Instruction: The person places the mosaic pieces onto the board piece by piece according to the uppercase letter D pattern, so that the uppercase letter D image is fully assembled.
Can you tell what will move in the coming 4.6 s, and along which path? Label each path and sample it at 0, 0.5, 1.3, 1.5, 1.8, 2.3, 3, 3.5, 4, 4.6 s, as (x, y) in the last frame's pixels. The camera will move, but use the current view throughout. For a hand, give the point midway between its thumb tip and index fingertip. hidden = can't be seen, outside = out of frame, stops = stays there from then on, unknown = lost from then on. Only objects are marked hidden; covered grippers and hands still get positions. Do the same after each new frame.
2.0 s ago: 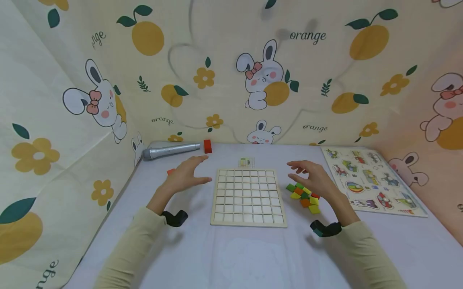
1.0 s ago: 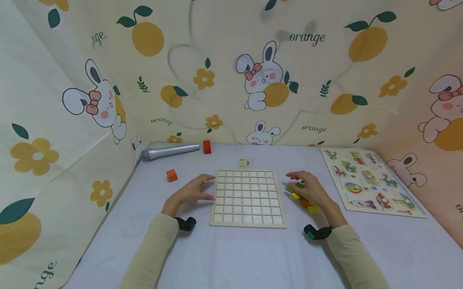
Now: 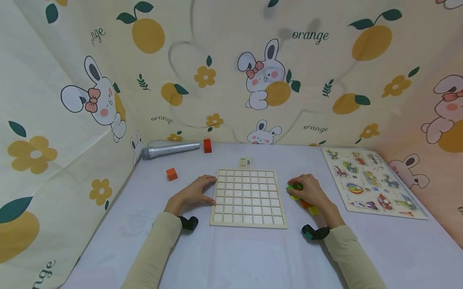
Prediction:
light green square tile: (290, 188) (290, 187) (266, 179) (257, 177) (244, 178) (231, 178) stops
right hand: (292, 187) (293, 188) (268, 179) (259, 178) (247, 178) (234, 178) (232, 180) (234, 179) (240, 178) (279, 178)

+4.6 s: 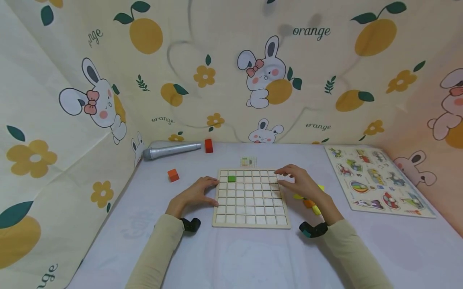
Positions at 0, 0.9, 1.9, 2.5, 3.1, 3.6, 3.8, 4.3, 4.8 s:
light green square tile: (303, 186) (303, 185) (288, 177) (251, 176) (241, 178) stops
right hand: (281, 178) (304, 184) (291, 177) (255, 176) (243, 177) (243, 180) (245, 177) (270, 169) (300, 173)

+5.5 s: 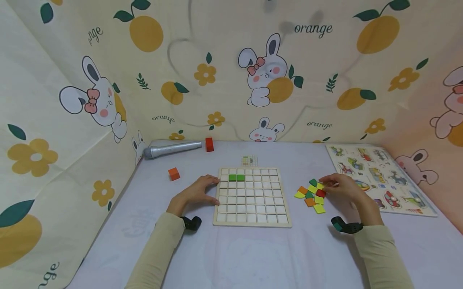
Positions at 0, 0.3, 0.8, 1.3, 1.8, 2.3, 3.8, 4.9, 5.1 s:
yellow quarter-circle tile: (320, 186) (320, 185) (310, 174) (265, 173) (250, 177) stops
dark green quarter-circle tile: (313, 182) (313, 182) (313, 182) (313, 182) (313, 182) (313, 182) (313, 182) (262, 182) (260, 184)
right hand: (325, 184) (324, 184) (313, 175) (269, 173) (254, 177) (252, 178) (315, 180) (266, 178) (264, 180)

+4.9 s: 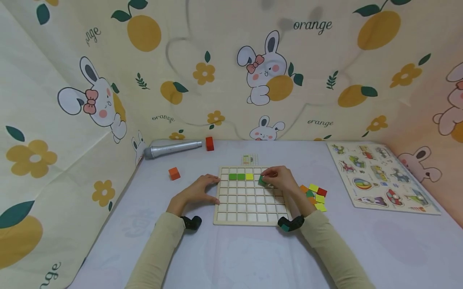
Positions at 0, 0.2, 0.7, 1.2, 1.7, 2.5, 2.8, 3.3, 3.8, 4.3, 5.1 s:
red square tile: (322, 192) (322, 192) (322, 192) (322, 192) (322, 192) (321, 189) (321, 187) (284, 180) (261, 190) stops
right hand: (267, 177) (265, 179) (262, 182) (274, 179) (313, 181) (324, 189) (323, 187) (288, 181) (265, 191) (264, 193) (299, 183)

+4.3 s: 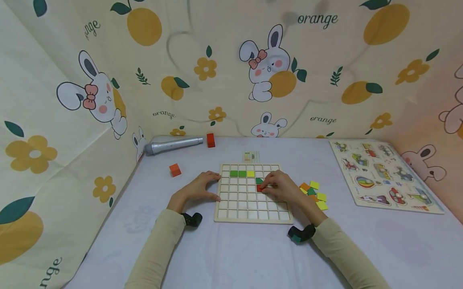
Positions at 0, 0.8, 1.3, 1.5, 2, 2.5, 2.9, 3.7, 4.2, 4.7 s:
dark green quarter-circle tile: (312, 192) (312, 192) (312, 192) (312, 191) (311, 190) (302, 182) (278, 184) (262, 196) stops
right hand: (265, 190) (301, 181) (314, 190) (313, 190) (313, 191) (305, 184) (284, 182) (266, 192) (264, 195) (264, 196)

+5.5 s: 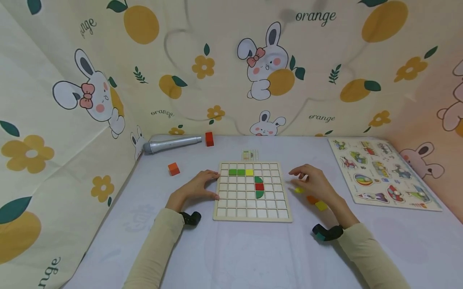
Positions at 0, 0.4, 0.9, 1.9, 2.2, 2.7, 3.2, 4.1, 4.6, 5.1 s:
yellow quarter-circle tile: (299, 189) (299, 190) (301, 191) (268, 193) (254, 199) (250, 203) stops
orange square tile: (303, 184) (303, 184) (303, 184) (303, 184) (303, 184) (303, 184) (303, 184) (302, 183) (302, 182) (285, 182)
right hand: (295, 178) (302, 189) (304, 192) (271, 194) (257, 201) (254, 204) (254, 201) (302, 178) (304, 182) (287, 182)

